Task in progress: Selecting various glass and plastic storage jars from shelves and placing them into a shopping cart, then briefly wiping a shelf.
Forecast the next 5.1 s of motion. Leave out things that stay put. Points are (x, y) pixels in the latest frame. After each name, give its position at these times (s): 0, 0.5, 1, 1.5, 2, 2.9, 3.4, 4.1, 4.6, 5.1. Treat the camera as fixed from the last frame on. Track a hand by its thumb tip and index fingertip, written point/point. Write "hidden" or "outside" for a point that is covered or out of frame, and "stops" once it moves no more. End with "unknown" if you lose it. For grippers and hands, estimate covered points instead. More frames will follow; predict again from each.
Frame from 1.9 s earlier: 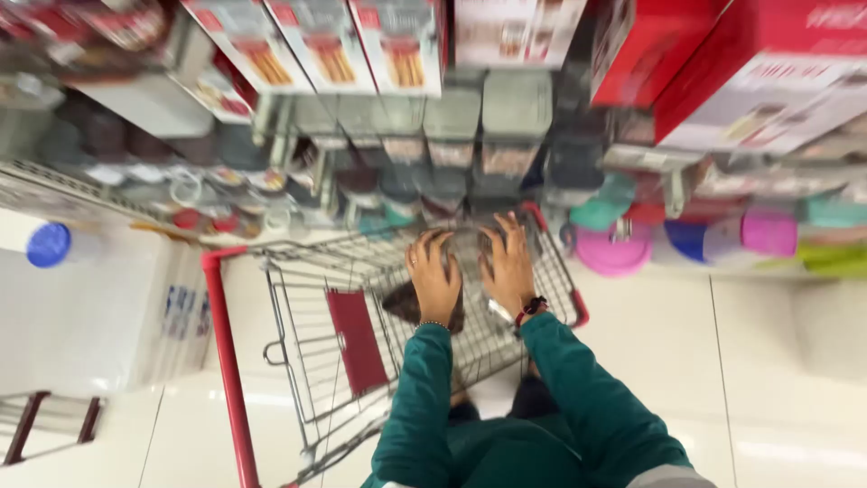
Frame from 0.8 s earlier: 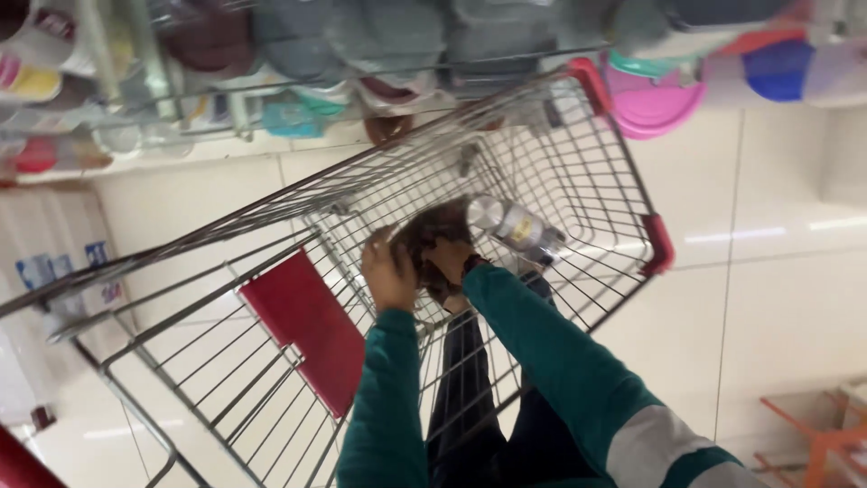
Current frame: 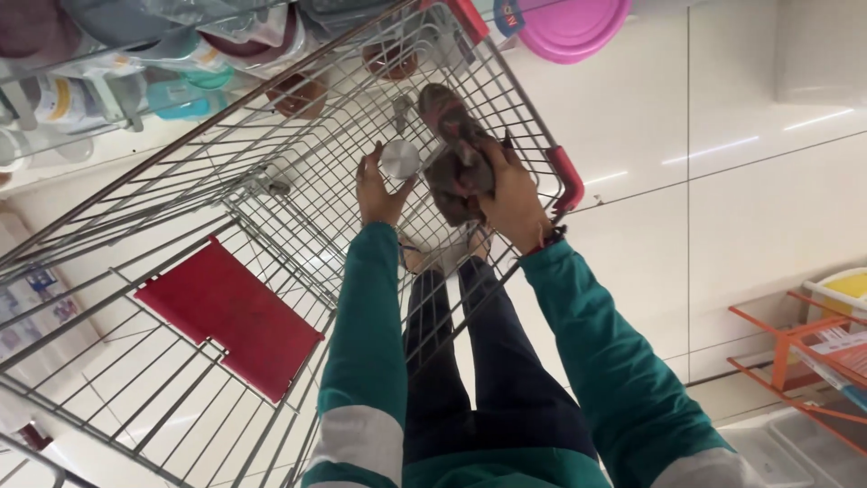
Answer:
brown patterned cloth: (457, 160) (385, 191) (146, 148) (104, 101) (5, 120) (280, 131) (34, 333) stops
small glass jar with steel lid: (398, 161) (357, 233) (211, 98) (116, 144) (106, 132) (91, 113) hidden hidden hidden hidden
left hand: (415, 179)/(381, 145) (389, 242)/(379, 190) (213, 119)/(256, 112) (7, 104)/(155, 39) (141, 192)/(138, 80) (56, 143)/(82, 107) unknown
right hand: (476, 195)/(477, 138) (383, 205)/(393, 174) (185, 208)/(207, 138) (181, 158)/(231, 83) (126, 107)/(163, 37) (281, 104)/(303, 62) unknown

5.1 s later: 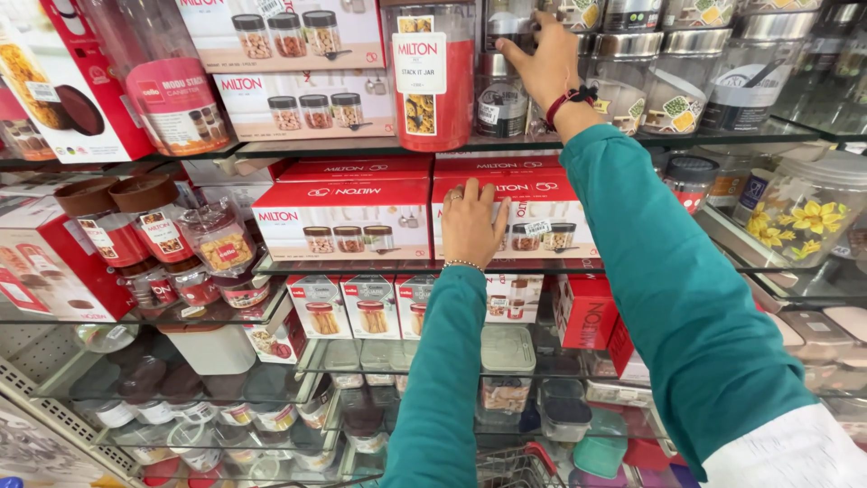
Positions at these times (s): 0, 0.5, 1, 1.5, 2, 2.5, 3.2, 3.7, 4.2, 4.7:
brown patterned cloth: outside outside outside outside outside outside (566, 486) outside outside outside
steel-lidded glass jar with yellow and white label: outside outside outside outside outside outside outside (544, 477) (555, 460) (572, 458)
left hand: (508, 198)/(488, 191) (504, 211)/(484, 195) (503, 433)/(500, 407) outside outside outside outside (511, 451)/(531, 433) (526, 434)/(555, 422) (537, 431)/(569, 420)
right hand: (497, 44)/(535, 11) (556, 134)/(570, 116) (525, 433)/(526, 418) outside outside outside outside/(566, 464) outside/(606, 455) (573, 486)/(618, 436) (590, 482)/(649, 440)

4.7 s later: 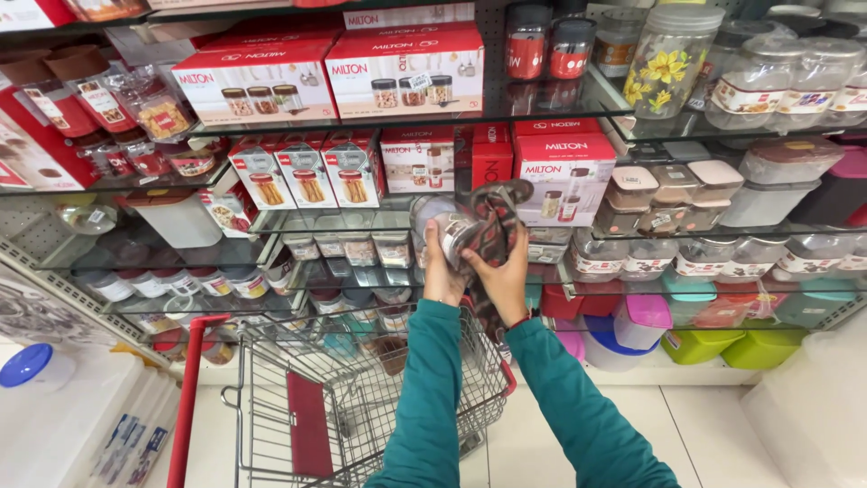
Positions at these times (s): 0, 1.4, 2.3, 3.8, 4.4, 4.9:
brown patterned cloth: (496, 228) (464, 325) (434, 343) stops
steel-lidded glass jar with yellow and white label: (448, 233) (407, 262) outside outside outside outside
left hand: (427, 223)/(459, 219) (414, 264)/(391, 254) outside outside outside outside
right hand: (463, 250)/(511, 215) (439, 297)/(440, 280) outside outside outside outside

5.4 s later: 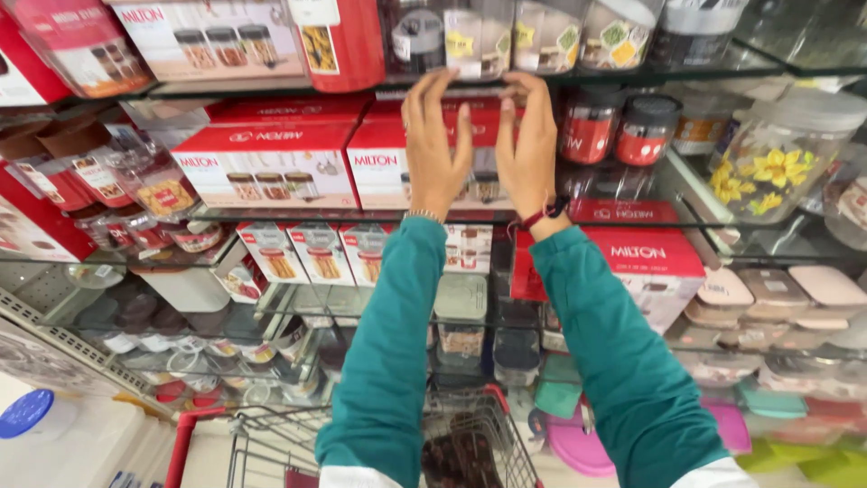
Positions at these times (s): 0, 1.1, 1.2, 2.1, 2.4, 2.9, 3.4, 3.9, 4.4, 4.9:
wire shopping cart with red handle: (420, 445) (420, 445) (420, 445) outside outside outside outside outside outside outside
brown patterned cloth: (458, 458) (479, 455) (483, 452) outside outside outside outside outside outside (798, 313)
left hand: (465, 110)/(450, 69) (465, 486)/(456, 474) (468, 479)/(465, 475) outside outside outside outside outside outside (698, 310)/(664, 282)
right hand: (503, 99)/(510, 75) outside/(495, 451) outside/(494, 447) outside outside outside outside outside outside outside

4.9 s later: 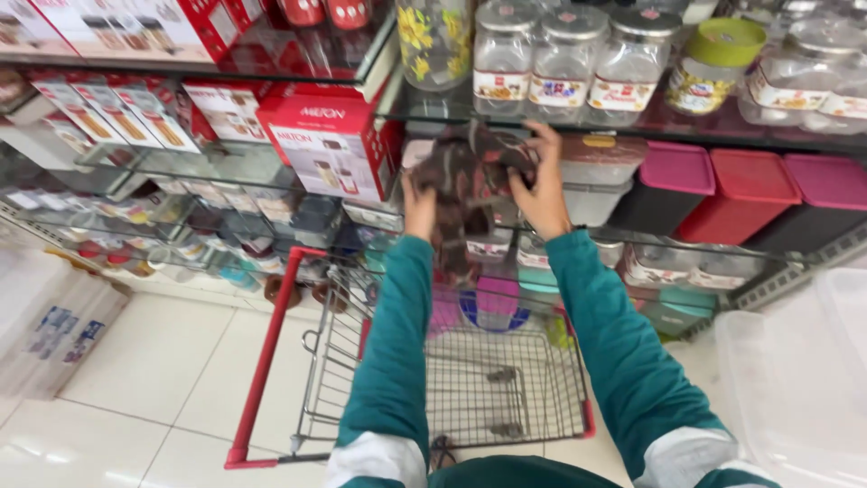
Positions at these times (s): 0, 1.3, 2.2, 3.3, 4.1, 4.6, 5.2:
brown patterned cloth: (467, 183) (388, 64) (371, 55) stops
large clear glass jar with metal lid: hidden outside (514, 160) (485, 390) hidden hidden hidden
left hand: (432, 188)/(413, 164) (363, 47)/(348, 41) (498, 161)/(470, 114) (478, 387)/(464, 352) (522, 67)/(532, 30) outside outside
right hand: (511, 174)/(527, 126) outside (526, 171)/(547, 123) (498, 376)/(495, 353) (572, 46)/(582, 16) outside outside

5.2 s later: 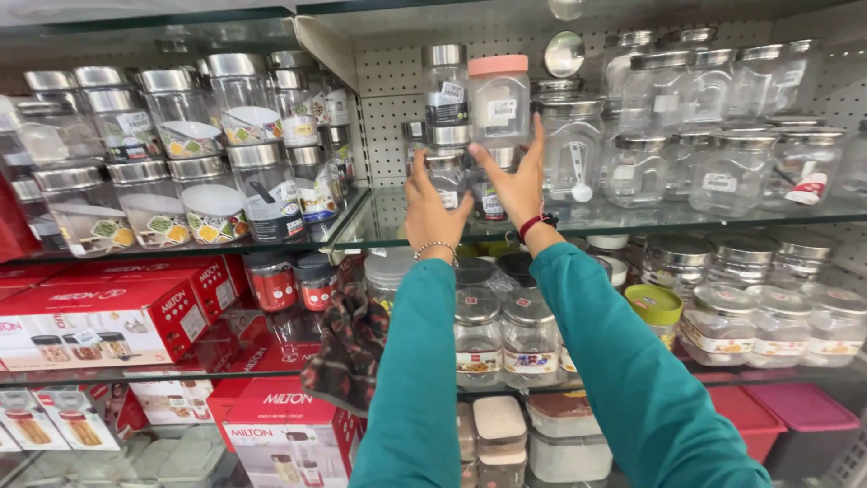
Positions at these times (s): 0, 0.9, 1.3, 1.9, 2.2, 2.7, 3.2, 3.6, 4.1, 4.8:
small square glass jar with steel lid: (444, 180) (441, 241) (452, 413) outside outside outside hidden hidden hidden hidden
steel-lidded glass jar with dark label: (496, 183) (516, 295) (532, 462) outside outside outside outside outside hidden hidden
clear plastic jar with pink lid: (499, 100) (536, 199) (573, 395) outside outside outside outside outside hidden hidden
short steel-lidded glass jar: (451, 140) (451, 140) (451, 140) (451, 140) (451, 140) (451, 140) (451, 140) (451, 140) (451, 140) (459, 174)
left hand: (472, 195)/(420, 150) (461, 253)/(401, 219) (474, 433)/(410, 396) outside outside outside (498, 463)/(494, 432) (513, 290)/(516, 260) (471, 169)/(413, 161) (464, 122)/(421, 112)
right hand: (472, 150)/(543, 113) (521, 246)/(551, 219) (524, 435)/(545, 413) outside outside outside (531, 444)/(531, 424) (553, 267)/(571, 243) (495, 195)/(513, 145) (483, 183)/(504, 150)

